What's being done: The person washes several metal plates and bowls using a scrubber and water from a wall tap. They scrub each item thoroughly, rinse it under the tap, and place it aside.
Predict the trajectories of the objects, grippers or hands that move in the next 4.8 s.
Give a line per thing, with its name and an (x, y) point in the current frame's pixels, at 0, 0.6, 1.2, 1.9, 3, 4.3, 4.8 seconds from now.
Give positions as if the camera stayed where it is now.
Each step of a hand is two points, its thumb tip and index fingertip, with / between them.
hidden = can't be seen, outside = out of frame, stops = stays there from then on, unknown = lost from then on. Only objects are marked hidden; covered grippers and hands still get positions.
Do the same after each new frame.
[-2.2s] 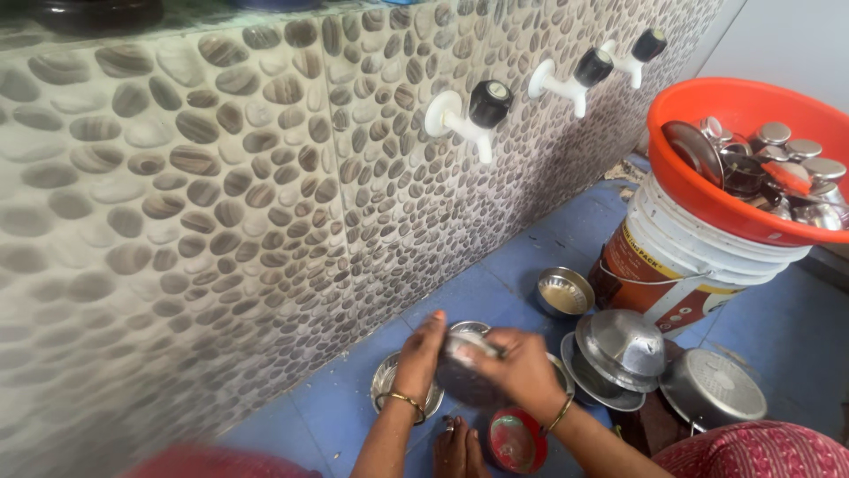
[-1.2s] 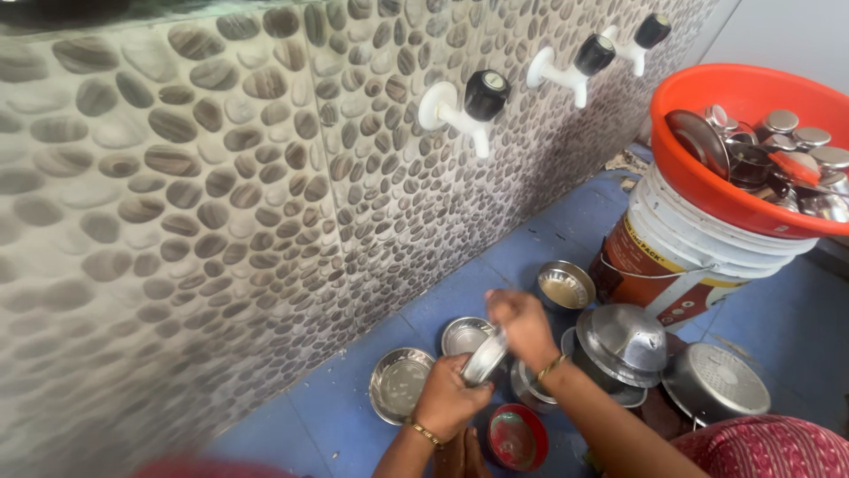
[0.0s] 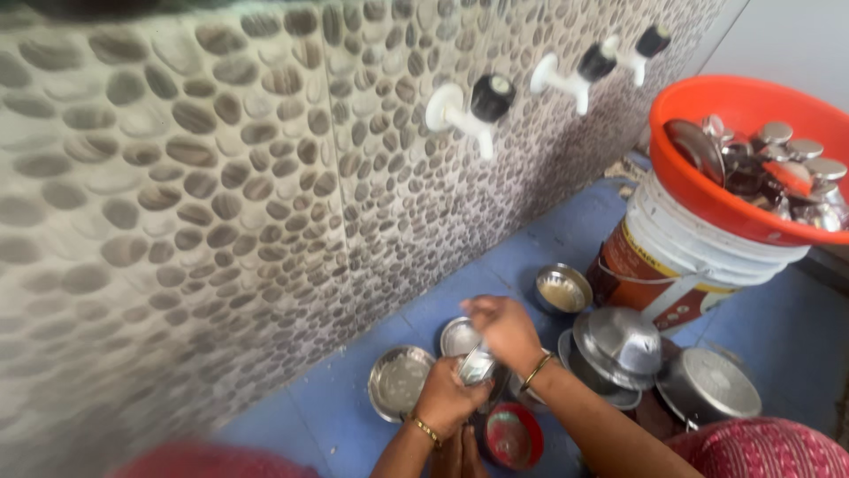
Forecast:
shallow steel plate: (479, 368) (470, 365) (468, 362) (466, 358) (478, 352) (447, 340) (419, 367)
left hand: (488, 382)/(490, 373) (486, 381)/(490, 370) (487, 380)/(490, 369) (485, 376)/(488, 368) (489, 367)/(490, 358) (414, 324)/(432, 315) (448, 373)/(447, 380)
right hand: (466, 307)/(473, 320) (465, 315)/(460, 317) (452, 317)/(466, 328) (463, 302)/(457, 304) (479, 282)/(475, 292) (433, 305)/(426, 283) (472, 373)/(476, 362)

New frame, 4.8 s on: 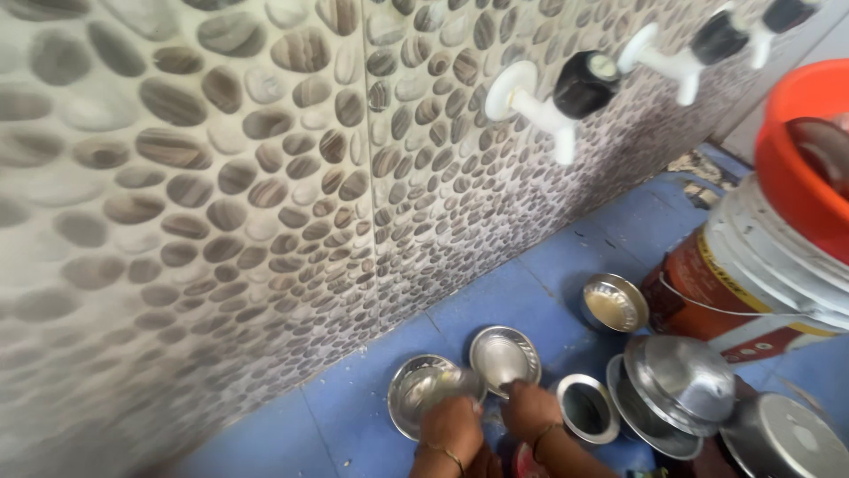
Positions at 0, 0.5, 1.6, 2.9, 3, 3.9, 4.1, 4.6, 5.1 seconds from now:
shallow steel plate: (444, 396) (432, 404) (419, 463) stops
shallow steel plate: (504, 360) (513, 356) (590, 473) outside (552, 454) (546, 462) (507, 410) (528, 410) (483, 417)
gray-green scrubber pad: hidden hidden hidden hidden (537, 379) (518, 376) (514, 375) (515, 371) (520, 442)
left hand: (479, 409)/(476, 415) (475, 431)/(464, 403) (540, 442)/(555, 392) (517, 443)/(530, 396) (521, 438)/(523, 379) (508, 423)/(514, 374) (484, 383)/(464, 340) (480, 365)/(478, 345) (447, 363)/(446, 343)
right hand: (504, 403)/(508, 389) (504, 407)/(512, 402) (510, 388)/(517, 372) (513, 389)/(515, 384) (571, 332)/(557, 346) (521, 352)/(522, 346) (550, 335)/(543, 327) (515, 397)/(503, 374) (538, 466)/(508, 442)

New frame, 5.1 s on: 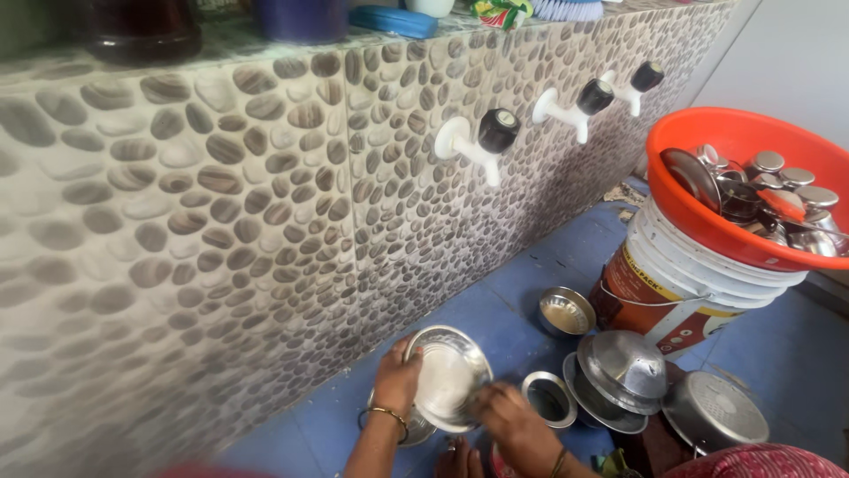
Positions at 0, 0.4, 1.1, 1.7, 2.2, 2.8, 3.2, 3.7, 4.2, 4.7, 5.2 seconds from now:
shallow steel plate: (447, 378) (452, 371) (453, 360) (463, 354) (465, 358) (483, 379) (483, 376) (474, 374) (456, 362) (491, 378) (480, 379)
gray-green scrubber pad: (479, 401) (473, 400) (466, 397) (468, 384) (461, 388) (480, 358) (487, 350) (488, 358) (470, 372) hidden hidden
left hand: (419, 351)/(418, 338) (427, 373)/(411, 341) (435, 371)/(416, 347) (443, 368)/(421, 331) (430, 338)/(429, 325) (460, 354)/(458, 336) (460, 355)/(454, 338) (451, 353)/(445, 341) (427, 344)/(425, 333) (482, 393)/(483, 375) (497, 395)/(501, 382)
right hand: (495, 419)/(469, 401) (485, 430)/(467, 407) (476, 424)/(464, 396) (468, 409)/(462, 384) (467, 403)/(457, 386) (486, 377)/(481, 374) (498, 365)/(487, 349) (494, 370)/(490, 365) (474, 397)/(466, 379) (517, 323)/(518, 339) (485, 343)/(471, 333)

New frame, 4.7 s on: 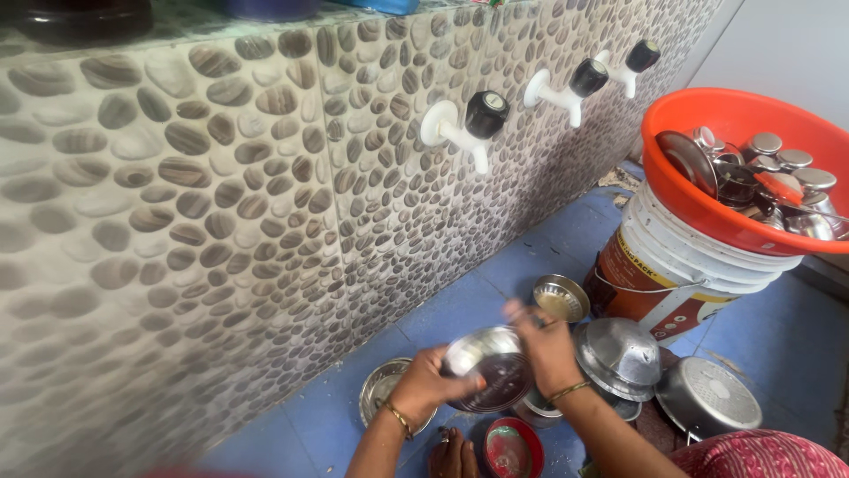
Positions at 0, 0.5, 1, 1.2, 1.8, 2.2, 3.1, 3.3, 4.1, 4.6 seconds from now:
shallow steel plate: (487, 368) (475, 369) (471, 366) (468, 369) (459, 378) (461, 370) (454, 380) (469, 366) (458, 378) (468, 367)
left hand: (477, 383)/(479, 364) (493, 385)/(496, 372) (482, 389)/(482, 377) (485, 390)/(483, 382) (480, 388)/(483, 385) (478, 383)/(481, 373) (478, 394)/(481, 387) (480, 384)/(480, 379) (485, 391)/(482, 387) (480, 379)/(481, 373)
right hand: (511, 311)/(513, 326) (479, 333)/(464, 323) (467, 309)/(469, 323) (454, 351)/(445, 342) (456, 344)/(448, 333) (459, 329)/(450, 320) (458, 350)/(453, 341) (480, 309)/(469, 310) (459, 345)/(452, 335) (482, 301)/(469, 304)

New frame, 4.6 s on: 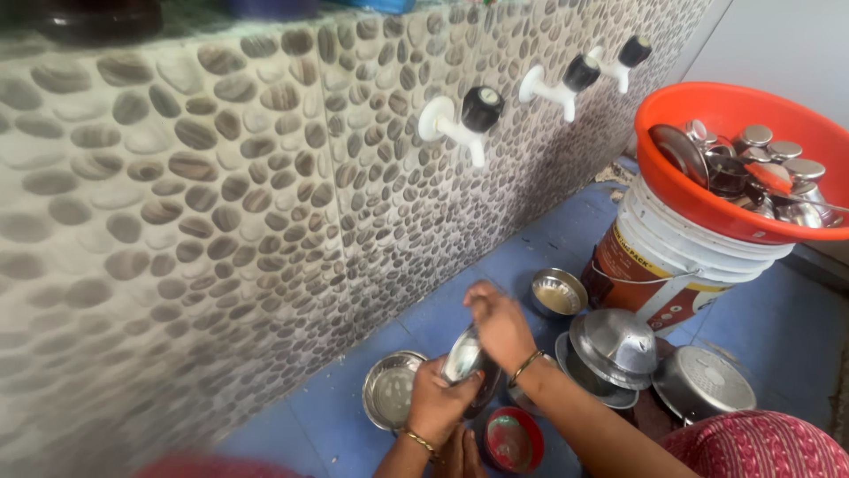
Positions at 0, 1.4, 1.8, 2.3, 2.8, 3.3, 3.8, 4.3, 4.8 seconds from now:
shallow steel plate: (468, 365) (450, 360) (440, 351) (466, 348) (434, 353) (455, 355) (384, 393) stops
fluted steel bowl: (558, 292) (558, 292) (558, 292) (558, 292) (558, 292) (558, 292) (553, 290) (526, 286) (518, 252)
gray-green scrubber pad: hidden hidden hidden hidden hidden (498, 313) (515, 301) (530, 290) (542, 281)
left hand: (479, 377)/(480, 371) (416, 336)/(448, 330) (403, 334)/(437, 323) (420, 338)/(445, 330) (403, 347)/(432, 334) (452, 349)/(449, 354) (446, 356)/(436, 346) (456, 348)/(440, 333) (463, 310)/(436, 299)
right hand: (481, 300)/(468, 303) (452, 314)/(450, 288) (456, 308)/(461, 276) (429, 334)/(428, 292) (448, 308)/(446, 287) (490, 309)/(495, 316) (539, 314)/(548, 302) (520, 297)/(523, 298) (552, 259)/(544, 263)

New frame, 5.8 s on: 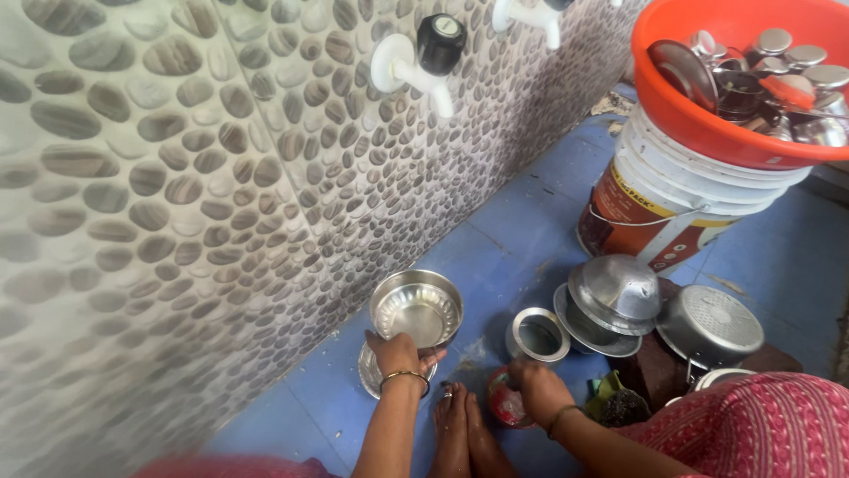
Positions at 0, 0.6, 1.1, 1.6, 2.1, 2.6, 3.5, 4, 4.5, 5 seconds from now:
fluted steel bowl: (417, 309) (422, 310) (436, 304) (447, 304) (464, 318) (439, 309) (452, 311) (449, 317) (449, 306) (457, 325)
gray-green scrubber pad: (511, 382) (493, 352) (475, 322) (460, 333) (463, 362) (467, 353) (473, 338) (445, 367) (464, 351) (470, 363)
left hand: (409, 347)/(368, 336) (410, 344)/(380, 316) (411, 325)/(387, 290) (421, 340)/(396, 286) (436, 347)/(416, 307) (420, 343)/(393, 303) (426, 347)/(400, 302) (418, 343)/(397, 300) (428, 346)/(399, 300) (429, 348)/(401, 309)
right hand: (520, 387)/(513, 373) (506, 400)/(501, 389) (486, 335)/(471, 320) (465, 369)/(450, 338) (474, 388)/(462, 362) (453, 384)/(446, 359) (481, 379)/(465, 354) (459, 382)/(446, 361) (470, 379)/(458, 357) (484, 385)/(469, 363)

